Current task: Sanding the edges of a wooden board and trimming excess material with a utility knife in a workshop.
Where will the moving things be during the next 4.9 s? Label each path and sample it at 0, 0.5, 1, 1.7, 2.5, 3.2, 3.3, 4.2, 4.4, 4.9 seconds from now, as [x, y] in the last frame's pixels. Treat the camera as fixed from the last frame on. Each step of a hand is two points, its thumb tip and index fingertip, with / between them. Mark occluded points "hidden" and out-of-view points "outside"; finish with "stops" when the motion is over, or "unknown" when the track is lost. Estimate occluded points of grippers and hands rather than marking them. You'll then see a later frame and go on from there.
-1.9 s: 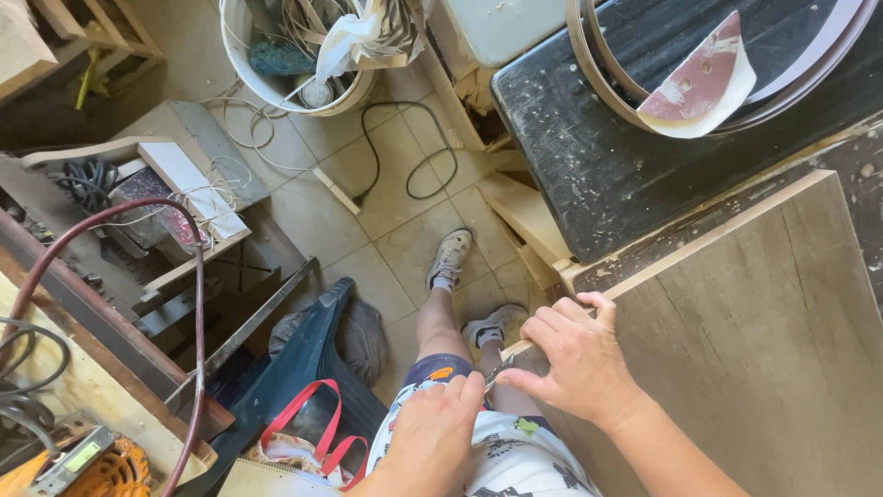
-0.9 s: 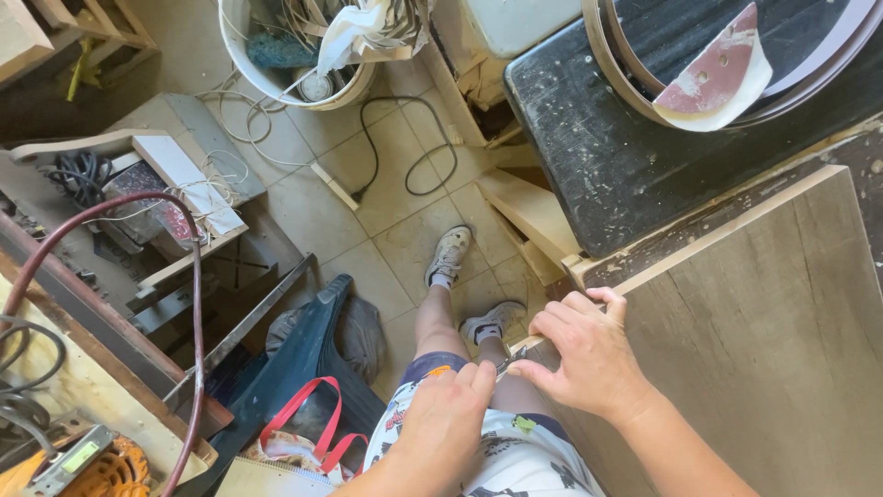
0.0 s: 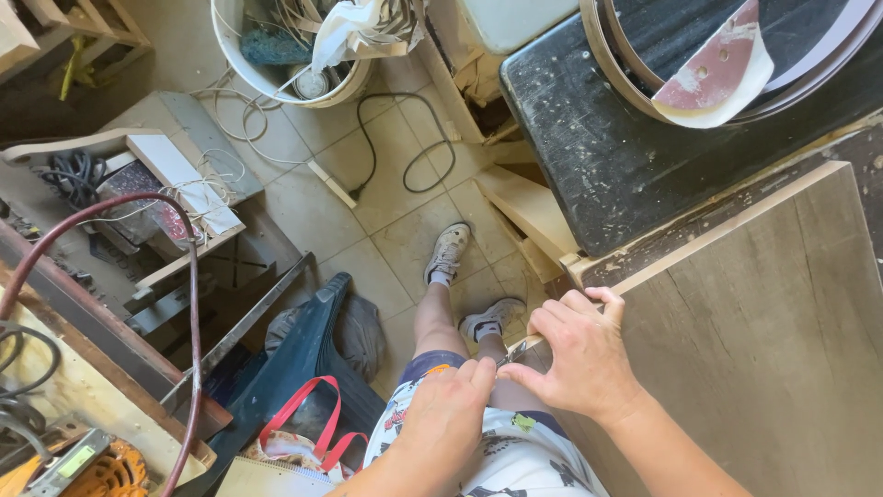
utility knife blade: [502, 363] [505, 356] [506, 354] [489, 338] [503, 352] [516, 362] [515, 361] [572, 436] [578, 443] [610, 490]
left hand: [462, 407]/[480, 392] [463, 401]/[483, 385] [469, 398]/[484, 378] [465, 380]/[474, 373] [487, 351]/[454, 354] [496, 364]/[466, 371] [497, 368]/[467, 374] [561, 445]/[534, 448] [572, 463]/[544, 456] outside
right hand: [496, 372]/[541, 346] [495, 372]/[541, 322] [498, 373]/[543, 325] [499, 367]/[539, 324] [680, 383]/[718, 346] [687, 391]/[719, 351] [687, 392]/[719, 351] [692, 397]/[728, 358] [690, 396]/[730, 362] [690, 395]/[731, 366]

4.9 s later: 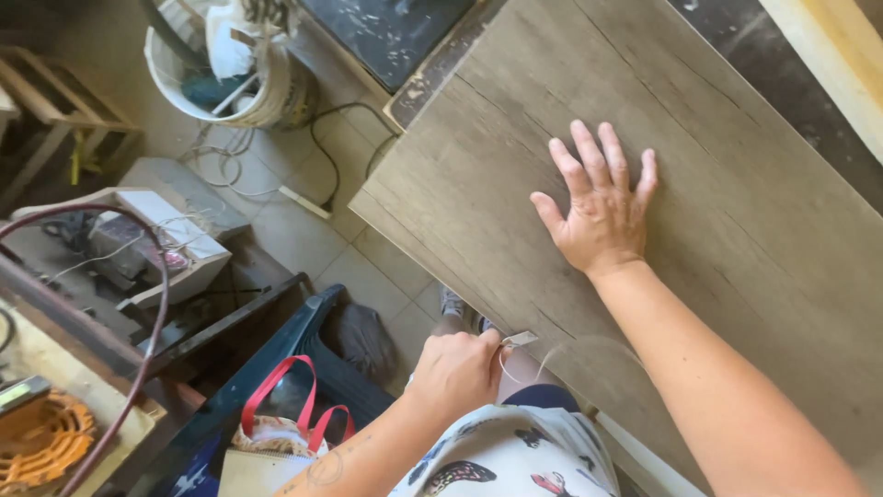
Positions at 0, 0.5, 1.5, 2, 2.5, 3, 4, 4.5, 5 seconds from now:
utility knife blade: [516, 340] [593, 398] [656, 450] [712, 495] outside outside outside outside outside
left hand: [505, 349]/[483, 360] [581, 412]/[559, 418] [648, 470]/[620, 468] outside outside outside outside outside outside
right hand: [536, 196]/[555, 146] [567, 209]/[587, 167] [691, 378]/[701, 314] [701, 387]/[711, 318] [701, 389]/[712, 320] [720, 457]/[720, 400] outside/[810, 449] stops

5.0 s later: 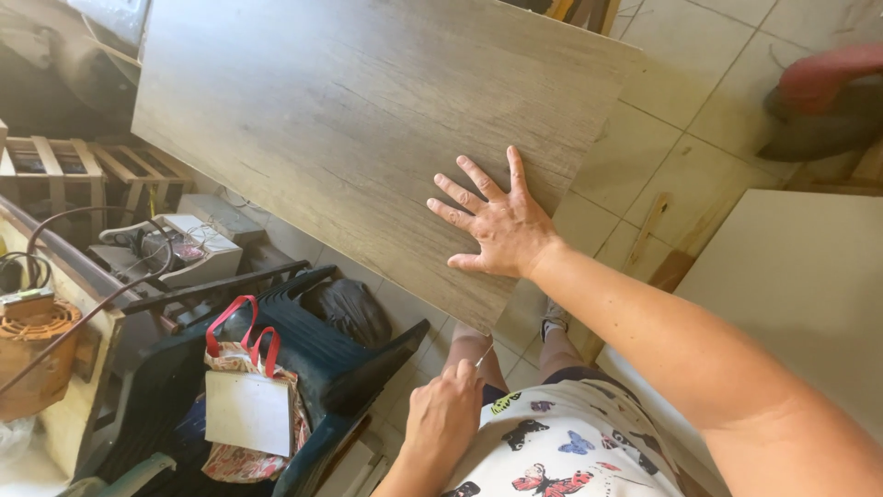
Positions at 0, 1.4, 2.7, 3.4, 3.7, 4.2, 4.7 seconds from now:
utility knife blade: [483, 356] [414, 301] [335, 299] [303, 237] [306, 236] [380, 280] [368, 292]
left hand: [476, 379]/[465, 386] [417, 315]/[412, 330] [336, 307]/[340, 329] [302, 249]/[311, 265] [305, 251]/[311, 267] [369, 287]/[368, 302] [359, 303]/[358, 326]
right hand: [449, 265]/[427, 202] [442, 269]/[420, 228] [418, 345]/[379, 312] [384, 218]/[367, 169] [383, 218]/[367, 168] [379, 214]/[362, 167] [378, 220]/[355, 169]

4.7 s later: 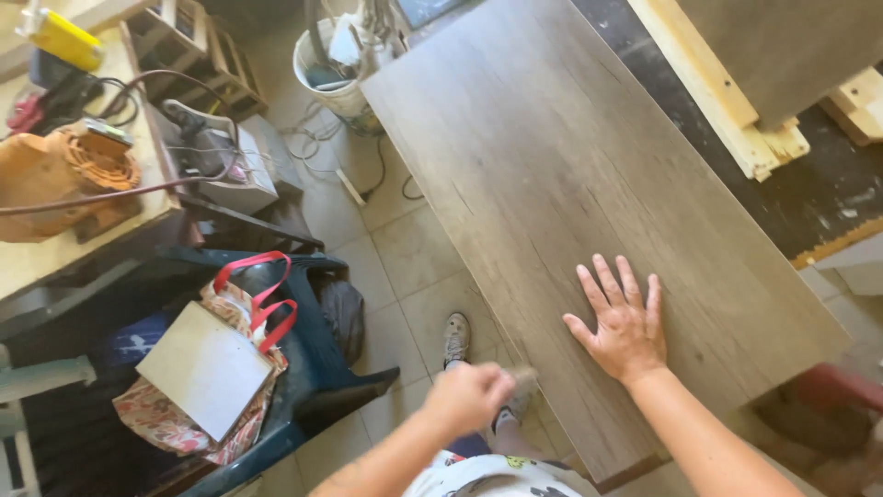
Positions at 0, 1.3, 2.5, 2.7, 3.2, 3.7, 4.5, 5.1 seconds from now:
utility knife blade: [520, 377] [437, 237] [390, 145] [386, 138] [386, 133] [405, 159] [404, 165] [404, 155]
left hand: [510, 382]/[486, 399] [424, 228]/[415, 239] [381, 141]/[368, 159] [378, 137]/[365, 156] [383, 140]/[369, 160] [397, 163]/[381, 180] stops
right hand: [568, 321]/[581, 270] [502, 205]/[522, 161] stops

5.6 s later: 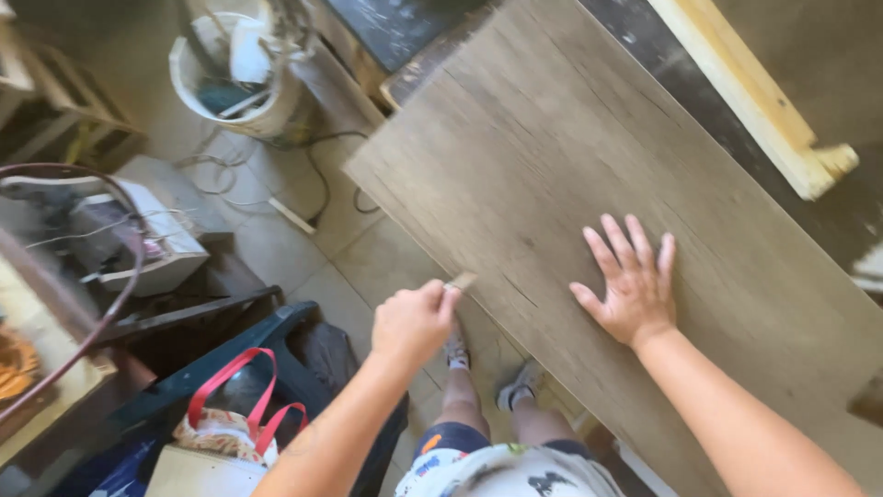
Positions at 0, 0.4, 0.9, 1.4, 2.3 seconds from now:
utility knife blade: [461, 282] [537, 357] [601, 420] outside [531, 446]
left hand: [465, 300]/[443, 317] [538, 377]/[512, 386] [605, 436]/[582, 457] outside [525, 460]/[503, 483]
right hand: [574, 287]/[587, 232] [580, 296]/[595, 241] [743, 424]/[763, 380] [748, 465]/[768, 419] [619, 439]/[595, 426]

